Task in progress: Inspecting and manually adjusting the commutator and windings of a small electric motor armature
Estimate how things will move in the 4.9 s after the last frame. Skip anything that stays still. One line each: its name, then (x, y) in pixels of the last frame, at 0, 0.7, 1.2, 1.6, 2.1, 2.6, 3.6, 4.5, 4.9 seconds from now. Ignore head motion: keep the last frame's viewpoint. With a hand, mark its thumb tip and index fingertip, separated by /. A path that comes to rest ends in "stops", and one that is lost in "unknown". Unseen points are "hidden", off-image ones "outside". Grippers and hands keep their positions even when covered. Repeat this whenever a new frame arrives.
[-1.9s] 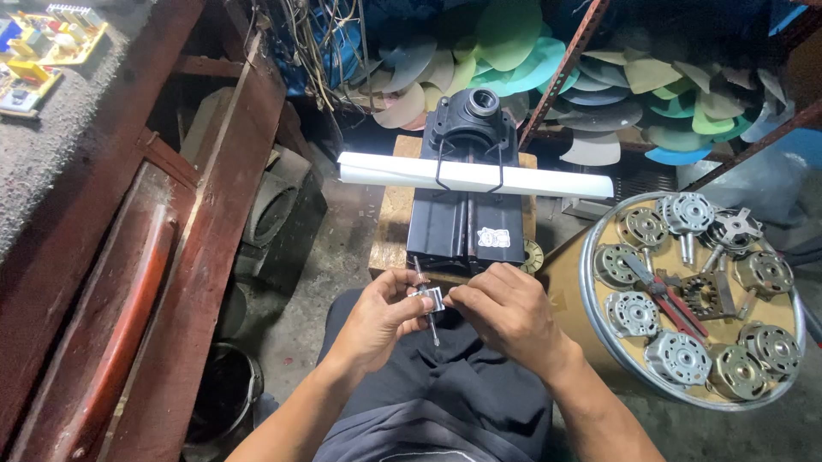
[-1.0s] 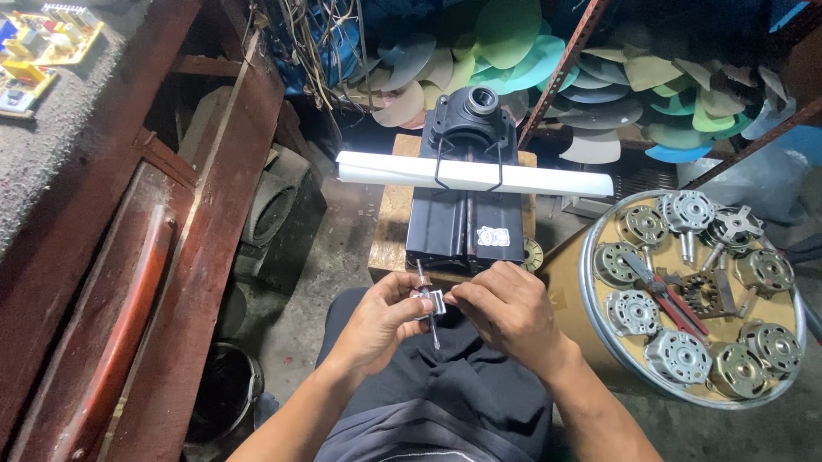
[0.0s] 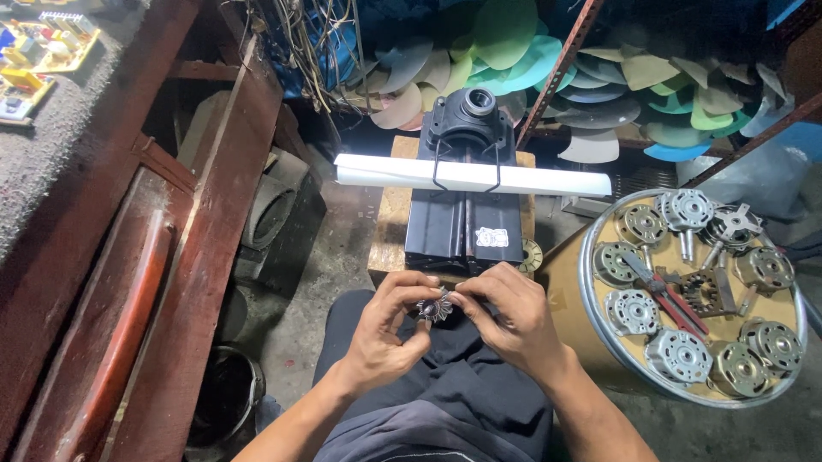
small motor armature: (434, 308) (437, 313) (424, 299) (417, 284) (421, 298) (423, 303) (436, 289) (451, 303) (451, 310)
left hand: (421, 322)/(439, 296) (417, 328)/(438, 304) (416, 315)/(414, 275) (402, 296)/(412, 267) (413, 292)/(412, 281) (427, 295)/(421, 285) (442, 314)/(434, 263) (433, 318)/(455, 284) (424, 324)/(451, 292)
right hand: (452, 298)/(460, 291) (457, 289)/(465, 291) (458, 298)/(453, 289) (451, 305)/(444, 297) (442, 308)/(436, 301) (447, 293)/(446, 291) (459, 286)/(458, 283) (477, 291)/(485, 290) (475, 291)/(481, 293)

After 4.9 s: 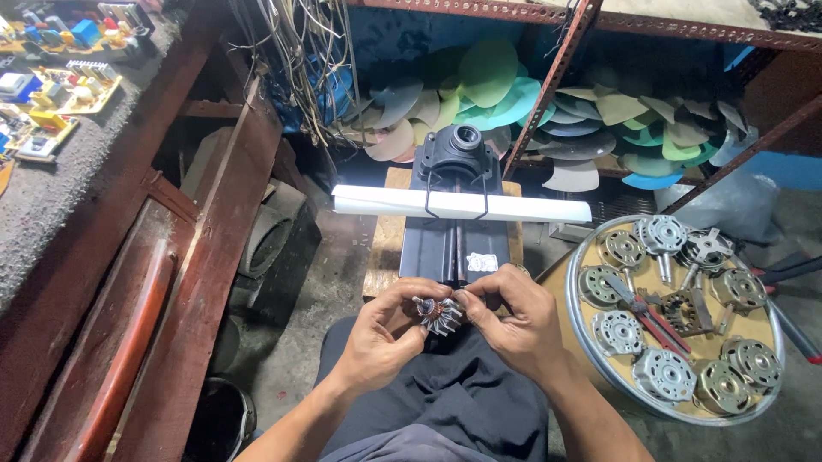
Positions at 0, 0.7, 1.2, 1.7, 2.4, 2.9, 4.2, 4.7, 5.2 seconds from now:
small motor armature: (441, 316) (421, 295) (417, 293) (419, 305) (426, 315) (432, 316) (416, 297) (414, 299) (416, 306)
left hand: (416, 330)/(441, 298) (408, 310)/(416, 274) (409, 291)/(408, 276) (421, 298)/(415, 287) (434, 321)/(429, 296) (421, 330)/(428, 297) (402, 310)/(416, 276) (407, 294)/(403, 280) (422, 295)/(413, 285)
right hand: (462, 296)/(468, 298) (452, 306)/(447, 303) (441, 315)/(441, 309) (440, 300)/(438, 297) (442, 297)/(442, 294) (453, 294)/(460, 301) (445, 318)/(441, 305) (441, 309)/(434, 307) (437, 299)/(437, 299)

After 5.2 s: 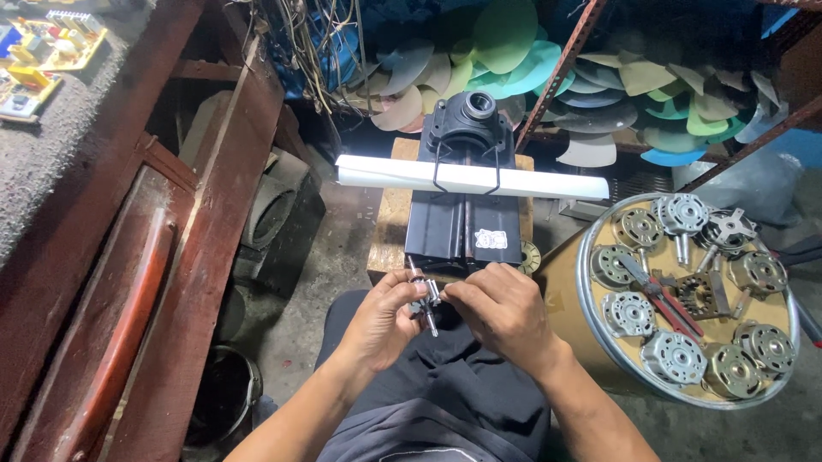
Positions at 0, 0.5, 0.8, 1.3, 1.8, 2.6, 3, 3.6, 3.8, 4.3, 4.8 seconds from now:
left hand: (430, 284)/(421, 273) (432, 289)/(423, 276) (430, 289)/(423, 278) (441, 308)/(436, 283) (424, 318)/(434, 284) (423, 322)/(435, 286) (423, 323)/(434, 285) (407, 308)/(423, 269) (406, 298)/(426, 264) (404, 297)/(405, 274) (410, 296)/(433, 266)
right hand: (447, 291)/(448, 290) (453, 287)/(451, 287) (452, 289)/(450, 288) (451, 286)/(451, 286) (460, 285)/(468, 288) (461, 289)/(466, 294) (461, 290)/(469, 295) (457, 307)/(448, 294) (455, 311)/(447, 298) (458, 325)/(453, 304) (443, 321)/(445, 299)

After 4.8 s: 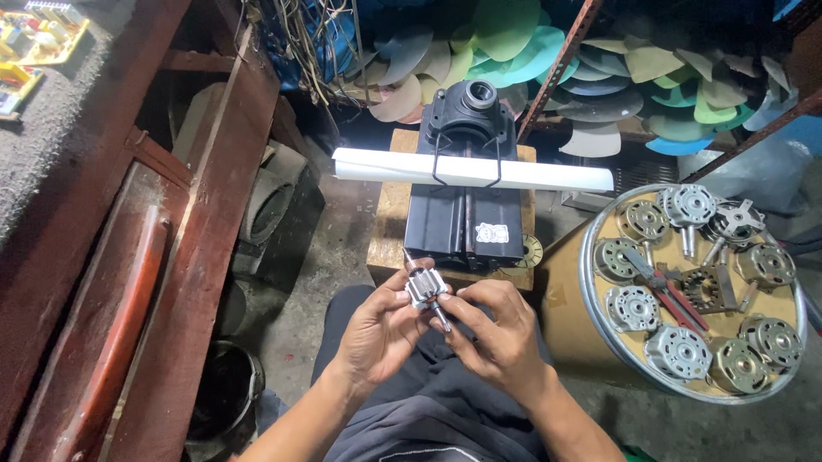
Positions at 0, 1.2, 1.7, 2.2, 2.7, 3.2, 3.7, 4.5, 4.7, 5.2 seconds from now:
small motor armature: (425, 287) (435, 309) (438, 314) (440, 324) (445, 326) (444, 330) (441, 294) (426, 278) (428, 278) (434, 293)
left hand: (409, 295)/(432, 264) (416, 316)/(430, 273) (425, 331)/(444, 284) (430, 329)/(443, 286) (430, 325)/(444, 287) (428, 326)/(441, 290) (420, 296)/(441, 263) (406, 284)/(422, 257) (408, 284)/(423, 256) (424, 292)/(428, 272)
right hand: (443, 321)/(444, 298) (482, 356)/(474, 330) (514, 337)/(514, 324) (467, 320)/(451, 276) (462, 313)/(445, 274) (457, 313)/(441, 270) (478, 296)/(471, 257) (456, 337)/(449, 320) (456, 335)/(449, 318) (454, 325)/(449, 316)

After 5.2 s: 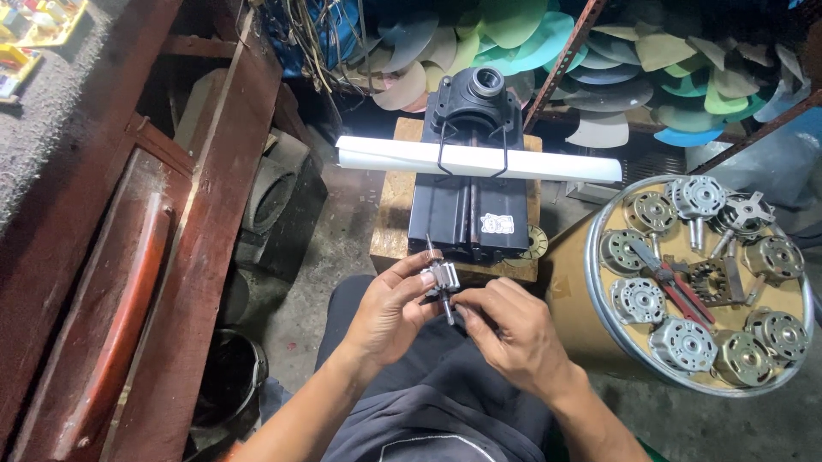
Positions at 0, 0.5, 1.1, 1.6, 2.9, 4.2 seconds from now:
small motor armature: (441, 278) (438, 289) (441, 292) (442, 290) (447, 300) (431, 273)
left hand: (431, 278)/(435, 258) (442, 281)/(439, 266) (448, 286)/(444, 268) (453, 311)/(439, 261) (436, 316)/(435, 280) (423, 279)/(421, 253)
right hand: (462, 310)/(457, 301) (462, 284)/(454, 285) (467, 278)/(462, 278) (465, 281)/(462, 279) (477, 281)/(487, 290) (462, 308)/(460, 300)

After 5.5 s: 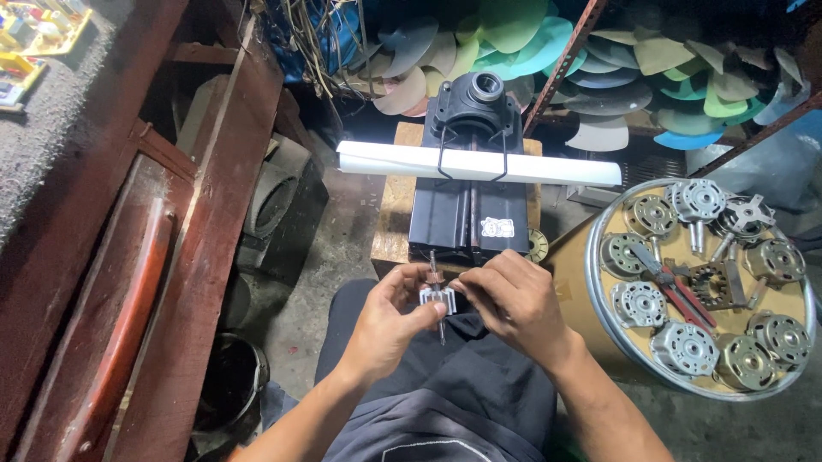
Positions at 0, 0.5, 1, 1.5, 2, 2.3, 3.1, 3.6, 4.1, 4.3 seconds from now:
small motor armature: (437, 299) (445, 300) (444, 301) (437, 298) (426, 279) (424, 275) (426, 294) (431, 300) (435, 306) (436, 308)
left hand: (447, 307)/(436, 271) (437, 316)/(440, 276) (432, 318)/(437, 282) (423, 311)/(428, 269) (413, 290)/(421, 257) (412, 280)/(415, 255) (433, 287)/(421, 272) (440, 303)/(430, 276) (439, 321)/(434, 279) (434, 325)/(433, 283)
right hand: (458, 280)/(463, 279) (470, 277)/(482, 285) (471, 280)/(483, 289) (467, 288)/(473, 290) (460, 306)/(454, 292) (459, 311)/(456, 301) (455, 289)/(452, 287) (455, 287)/(457, 284) (451, 294)/(460, 289) (453, 297)/(467, 297)

